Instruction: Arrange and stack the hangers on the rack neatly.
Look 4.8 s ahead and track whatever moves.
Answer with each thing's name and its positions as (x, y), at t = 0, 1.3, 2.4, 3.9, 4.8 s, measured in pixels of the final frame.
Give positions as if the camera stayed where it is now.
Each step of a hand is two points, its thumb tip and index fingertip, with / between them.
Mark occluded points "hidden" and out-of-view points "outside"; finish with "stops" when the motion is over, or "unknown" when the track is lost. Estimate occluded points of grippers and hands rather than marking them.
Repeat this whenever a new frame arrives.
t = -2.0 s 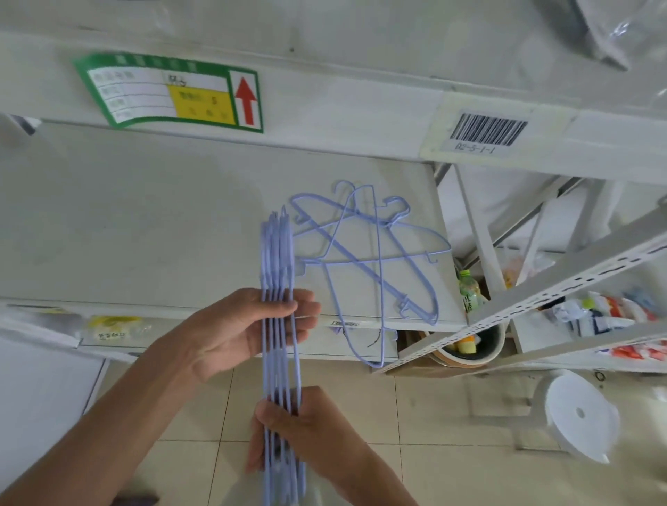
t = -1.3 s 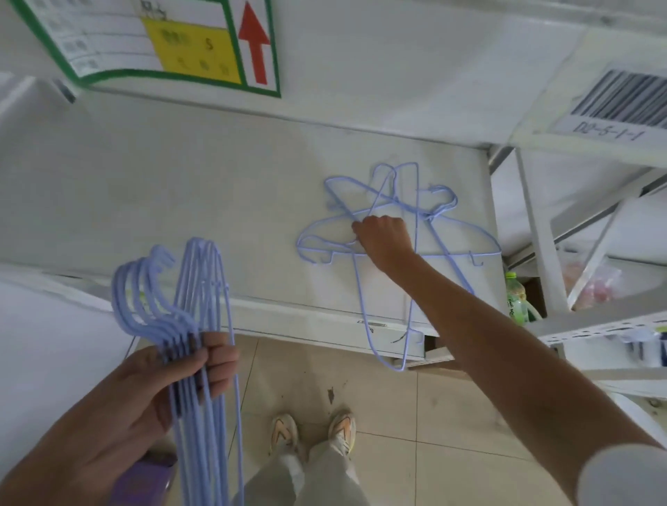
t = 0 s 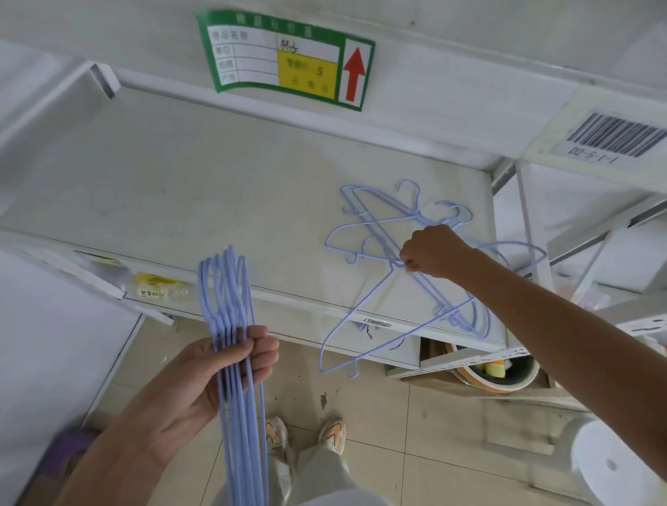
bundle of blue hangers: (238, 386) (279, 384) (317, 394) (344, 313) (316, 319)
blue plastic hanger: (422, 297) (341, 437) (347, 416) hidden hidden
blue plastic hanger: (438, 254) (438, 254) (438, 254) (468, 258) (403, 242)
left hand: (245, 345)/(264, 333) (293, 342)/(301, 315) (346, 338)/(350, 323) (370, 320)/(369, 306) (341, 321)/(344, 311)
right hand: (406, 263)/(411, 258) (315, 353)/(319, 377) (344, 366)/(329, 393) (460, 229)/(462, 229) (431, 214)/(432, 220)

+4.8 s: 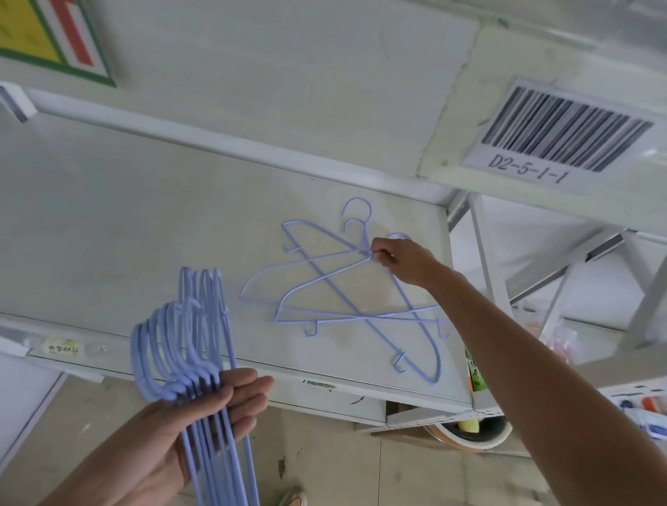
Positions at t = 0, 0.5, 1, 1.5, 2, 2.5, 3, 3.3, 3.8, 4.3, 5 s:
bundle of blue hangers: (206, 402) (212, 403) (207, 422) (231, 436) (275, 428) (279, 444) (249, 434) (245, 447) (258, 420) (263, 392) (255, 407)
blue plastic hanger: (349, 284) (370, 277) (357, 270) (322, 386) hidden hidden hidden hidden hidden hidden hidden
blue plastic hanger: (367, 292) (374, 282) (360, 276) (314, 402) hidden hidden hidden hidden hidden hidden hidden
blue plastic hanger: (375, 292) (375, 292) (375, 292) (375, 292) (375, 292) (375, 292) (375, 292) (375, 292) (375, 292) (375, 288) (329, 345)
left hand: (240, 404)/(253, 385) (236, 403)/(269, 376) (228, 418)/(254, 395) (236, 375)/(266, 352) (286, 371)/(303, 338) (298, 362)/(313, 336) (274, 346)/(297, 336) (269, 364)/(293, 349) (282, 358)/(306, 339) (293, 317)/(309, 313) (283, 320)/(300, 315)
right hand: (380, 251)/(381, 258) (388, 259)/(388, 243) (376, 236)/(382, 229) (294, 325)/(292, 352) (296, 427)/(304, 430) (285, 476)/(248, 490) outside outside outside (409, 287)/(425, 285) (328, 355)/(332, 369)

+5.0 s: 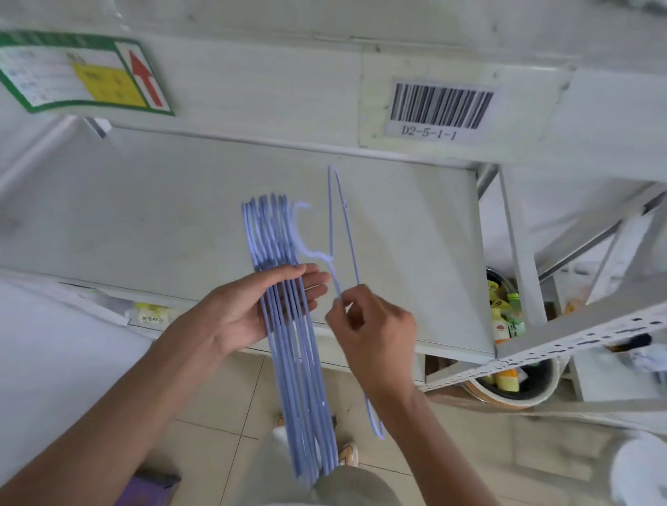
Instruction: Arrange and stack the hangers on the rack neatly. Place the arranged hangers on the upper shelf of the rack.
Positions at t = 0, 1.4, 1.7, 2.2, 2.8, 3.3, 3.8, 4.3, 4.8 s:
bundle of blue hangers: (290, 339) (299, 269) (312, 239) (316, 252) (333, 258) (337, 244) (336, 238) stops
left hand: (306, 273)/(322, 272) (300, 216)/(318, 217) (318, 207)/(327, 204) (331, 249)/(341, 236) (310, 266)/(310, 236) (332, 253)/(315, 228) (343, 229)/(314, 223) (309, 221)/(313, 219) (318, 208)/(320, 208)
right hand: (347, 302)/(349, 313) (311, 335)/(298, 350) (363, 287)/(359, 300) (343, 286)/(335, 293) (367, 291)/(363, 299) (373, 261)/(378, 235) (376, 231)/(392, 239) (394, 232)/(389, 247) (384, 221)/(381, 233)

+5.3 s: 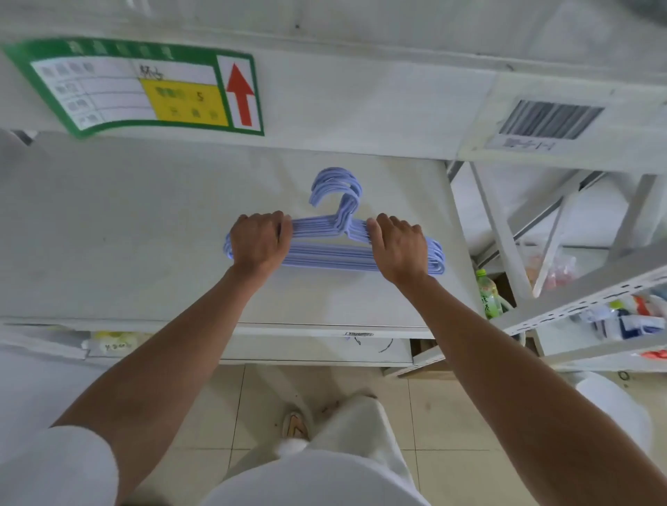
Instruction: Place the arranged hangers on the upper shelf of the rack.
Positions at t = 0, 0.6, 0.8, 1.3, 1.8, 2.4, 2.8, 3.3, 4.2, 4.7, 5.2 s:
bundle of blue hangers: (337, 242) (335, 243) (338, 241) (365, 399) outside outside outside (123, 483) (35, 291) (42, 219) (35, 216)
left hand: (278, 217)/(272, 238) (277, 218)/(268, 236) (277, 222)/(267, 239) (307, 454)/(293, 488) outside outside outside outside outside outside outside
right hand: (375, 220)/(382, 235) (390, 240)/(408, 236) (390, 239)/(408, 235) (403, 330)/(408, 303) outside/(431, 440) (341, 478)/(369, 428) (228, 444)/(274, 392) (145, 399)/(205, 374) (74, 236)/(114, 247) (63, 172)/(104, 183) (63, 169)/(92, 162)

